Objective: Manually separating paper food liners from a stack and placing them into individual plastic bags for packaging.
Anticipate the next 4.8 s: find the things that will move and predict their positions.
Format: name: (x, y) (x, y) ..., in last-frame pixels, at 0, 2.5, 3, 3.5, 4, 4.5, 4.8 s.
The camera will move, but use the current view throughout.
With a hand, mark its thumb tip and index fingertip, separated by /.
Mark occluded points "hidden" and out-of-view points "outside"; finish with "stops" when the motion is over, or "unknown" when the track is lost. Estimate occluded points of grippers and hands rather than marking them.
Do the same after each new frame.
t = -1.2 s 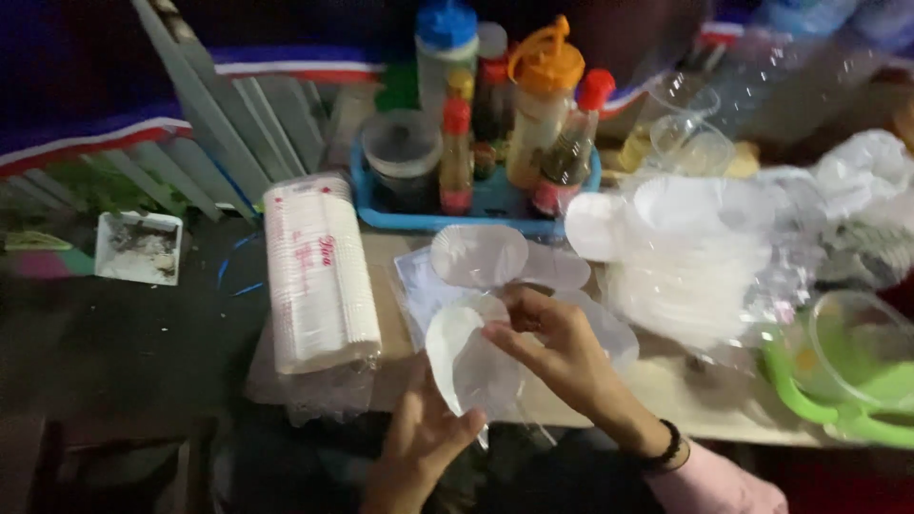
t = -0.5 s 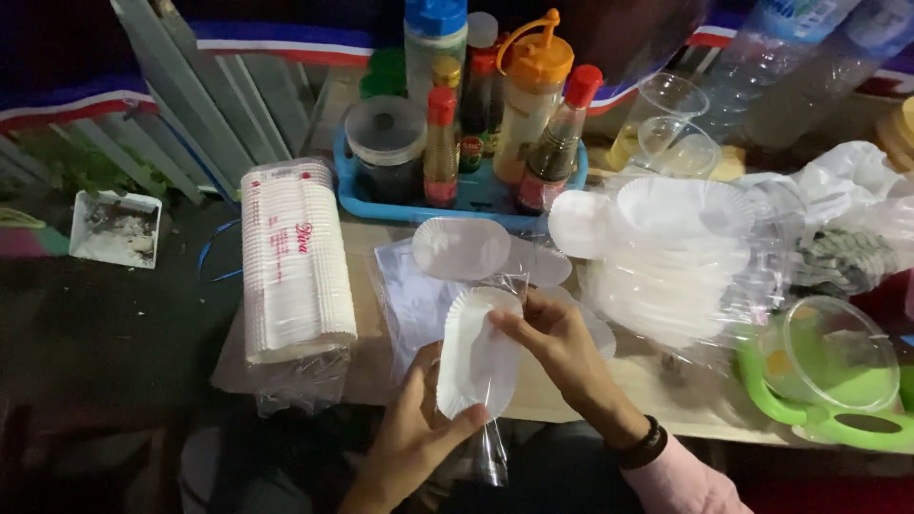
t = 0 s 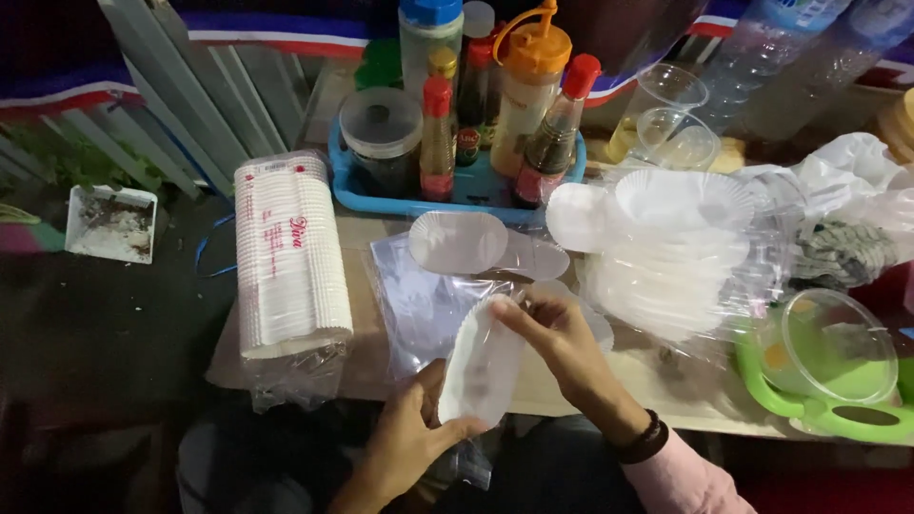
white oval paper liner: (480, 363) (372, 239) (382, 251) stops
clear plastic bag: (477, 383) (388, 244) (397, 250) stops
white oval paper liner: (586, 320) (586, 320) (586, 320) (560, 311) (553, 329) (568, 329) (574, 322)
right hand: (496, 301)/(504, 332) (402, 197)/(387, 189) (582, 271)/(595, 280) (565, 353)/(564, 339) (566, 366)/(579, 367) (564, 367)/(578, 377) (573, 359)/(589, 369)

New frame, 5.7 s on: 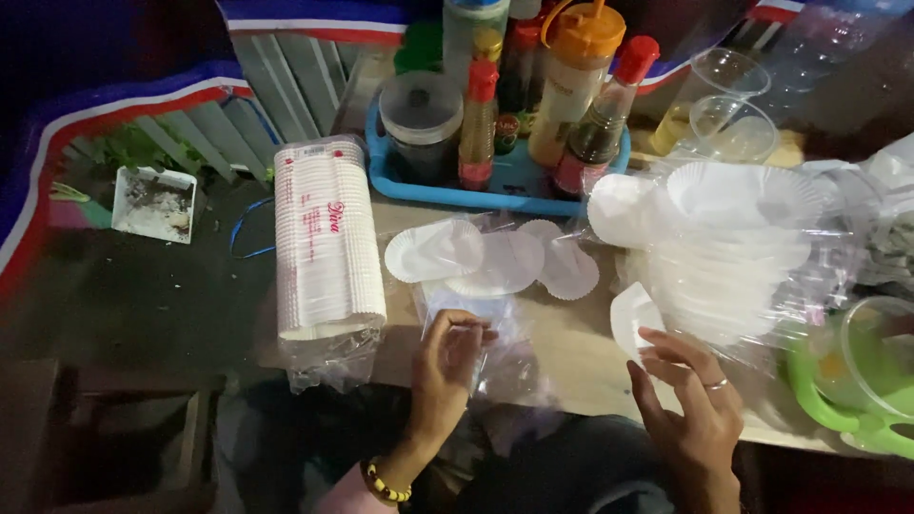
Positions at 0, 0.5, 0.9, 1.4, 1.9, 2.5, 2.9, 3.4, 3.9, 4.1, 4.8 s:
white oval paper liner: (637, 323) (602, 345) (602, 345) (599, 344) (597, 353) (576, 390) (545, 398) (500, 421) (524, 406) (521, 411) (517, 406)
clear plastic bag: (478, 336) (468, 304) (376, 291) (456, 338) (453, 341) (454, 336) (451, 331) (453, 335) (456, 334) (455, 341) (465, 363)
left hand: (482, 333)/(482, 328) (462, 318)/(452, 300) (308, 367)/(277, 367) (452, 349)/(456, 337) (435, 383)/(440, 369) (458, 347)/(463, 339) (442, 367)/(460, 358) (458, 380)/(467, 360) (480, 404)/(487, 380) (483, 418)/(494, 392) (478, 431)/(496, 404)
right hand: (635, 356)/(645, 364) (518, 445)/(490, 376) (473, 416)/(452, 349) (592, 384)/(604, 308) (600, 392)/(618, 336) (580, 429)/(571, 392) (543, 434)/(543, 383) (508, 467)/(500, 405) (519, 446)/(516, 388) stops

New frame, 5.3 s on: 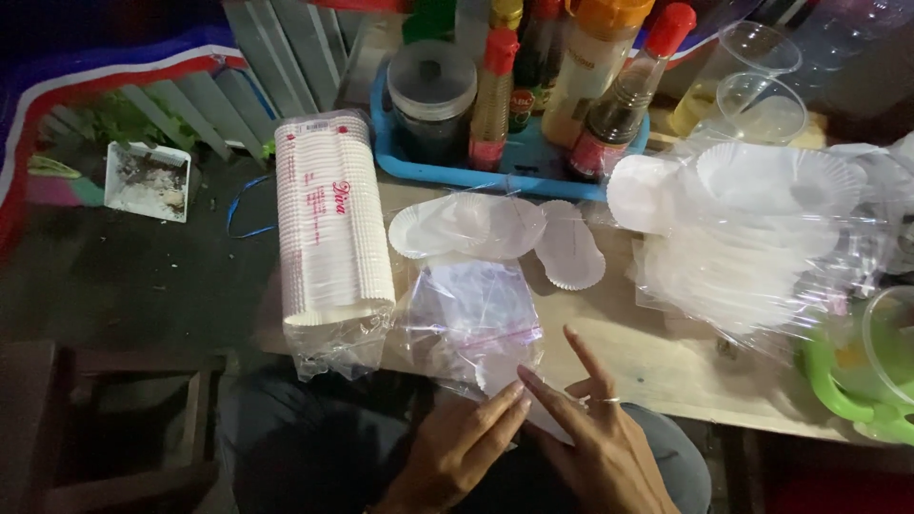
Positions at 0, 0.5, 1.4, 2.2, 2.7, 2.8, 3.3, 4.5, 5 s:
white oval paper liner: (526, 395) (538, 396) (492, 376) (502, 366) (496, 366) (497, 367) (496, 358) (504, 360) (492, 348)
clear plastic bag: (474, 357) (513, 384) (474, 366) (510, 370) (509, 375) (514, 377) (526, 374) (495, 350) (482, 333)
left hand: (517, 427)/(528, 399) (480, 445)/(458, 403) (462, 338)/(428, 280) (532, 382)/(496, 318) (470, 352)/(463, 292) (483, 353)/(474, 297) (518, 383)/(507, 309) (507, 380)/(477, 318) (470, 361)/(452, 319)
right hand: (538, 429)/(523, 375) (531, 427)/(535, 384) (547, 418)/(535, 401) (556, 412)/(536, 400) (561, 420)/(531, 403) (566, 419)/(531, 403) (568, 423)/(546, 402) (559, 422)/(596, 326) (504, 348)/(514, 274)

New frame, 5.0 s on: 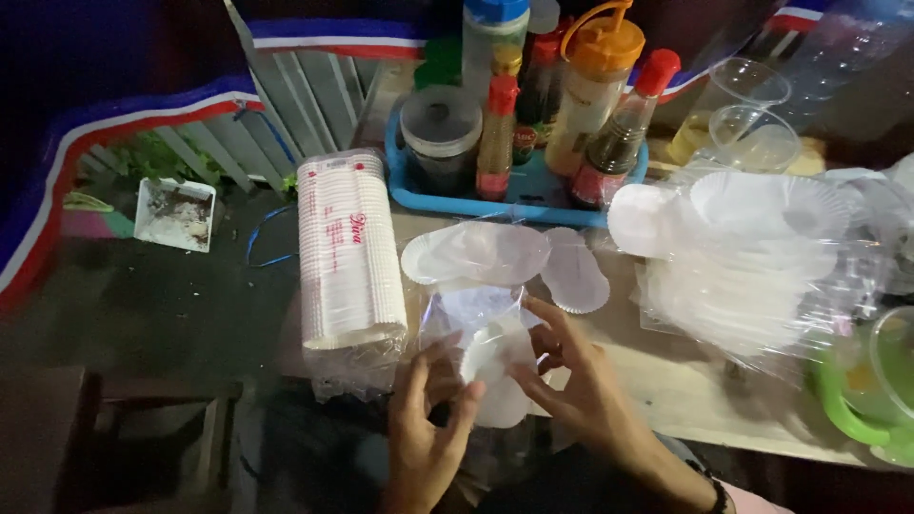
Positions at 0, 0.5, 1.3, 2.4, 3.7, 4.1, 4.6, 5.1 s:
white oval paper liner: (498, 371) (479, 370) (464, 372) (469, 370) (500, 414) (491, 414) (492, 426) (483, 407)
clear plastic bag: (488, 357) (481, 383) (474, 389) (480, 391) (497, 407) (492, 415) (492, 435) (485, 432)
left hand: (477, 384)/(460, 343) (455, 368)/(446, 352) (442, 356)/(432, 318) (444, 368)/(431, 311) (513, 386)/(480, 302) (485, 364)/(500, 364) (470, 353)/(467, 388) (461, 345)/(466, 343)
right hand: (510, 371)/(518, 299) (507, 388)/(508, 309) (508, 398)/(496, 337) (518, 387)/(515, 381) (543, 361)/(518, 328) (537, 350)/(534, 365) (545, 340)/(527, 348) (508, 376)/(508, 334)

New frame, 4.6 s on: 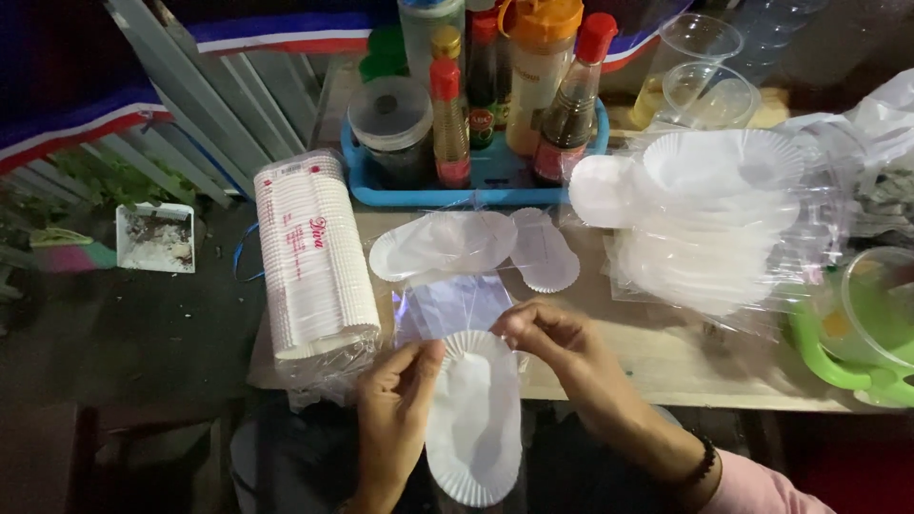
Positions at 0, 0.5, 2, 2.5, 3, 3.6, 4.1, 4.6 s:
white oval paper liner: (473, 417) (464, 399) (439, 226) (417, 247) stops
clear plastic bag: (476, 425) (470, 423) (456, 227) (433, 243) stops
white oval paper liner: (543, 251) (543, 251) (543, 251) (543, 251) (543, 251) (540, 245) (577, 272) (611, 279)
clear plastic bag: hidden hidden hidden hidden hidden (448, 339) (440, 363) (449, 353)
left hand: (437, 348)/(439, 383) (427, 341)/(434, 337) unknown
right hand: (508, 326)/(494, 336) (479, 366)/(478, 324) (470, 198)/(442, 172) (416, 183)/(374, 155) (539, 269)/(531, 273) (561, 284)/(551, 288) (594, 295)/(596, 294) (622, 321)/(627, 312)

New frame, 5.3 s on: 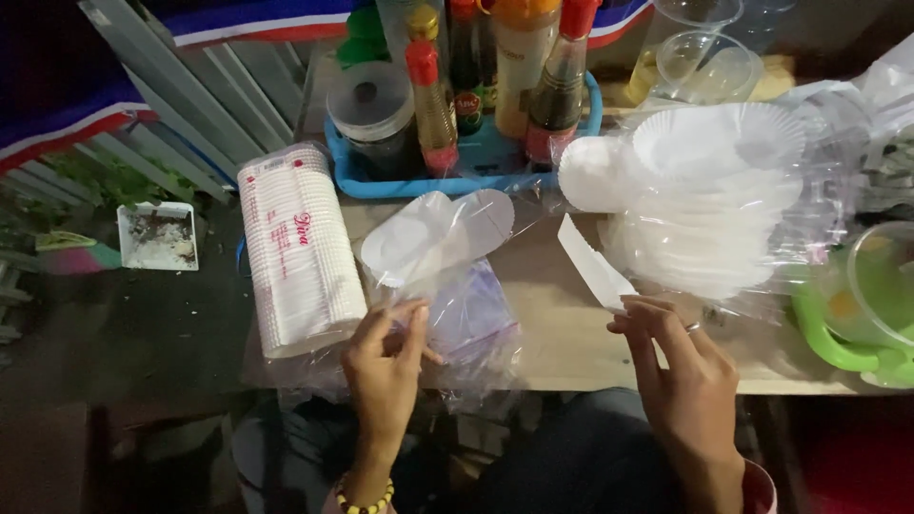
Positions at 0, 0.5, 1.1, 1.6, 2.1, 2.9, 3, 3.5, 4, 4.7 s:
white oval paper liner: (596, 266) (570, 279) (590, 274) (567, 303) (571, 311) (578, 326) (567, 350) (503, 406) (504, 402) (497, 413)
clear plastic bag: (446, 314) (403, 270) (450, 338) (443, 351) (444, 348) (448, 357) (448, 354) (454, 344) stops
left hand: (422, 314)/(424, 305) (349, 305)/(358, 288) (419, 354)/(433, 348) (390, 343)/(398, 344) (390, 361)/(394, 358) (415, 369)/(414, 362) (416, 360)/(414, 355) (433, 352)/(440, 343) (417, 348)/(427, 342) (431, 343)/(436, 336)
right hand: (632, 320)/(625, 314) (609, 332)/(611, 326) (632, 328)/(632, 314) (612, 347)/(609, 339) (617, 355)/(613, 348) (625, 374)/(622, 374) (613, 400)/(605, 397) (559, 460)/(534, 444) (560, 459)/(531, 437) (549, 467)/(534, 449)

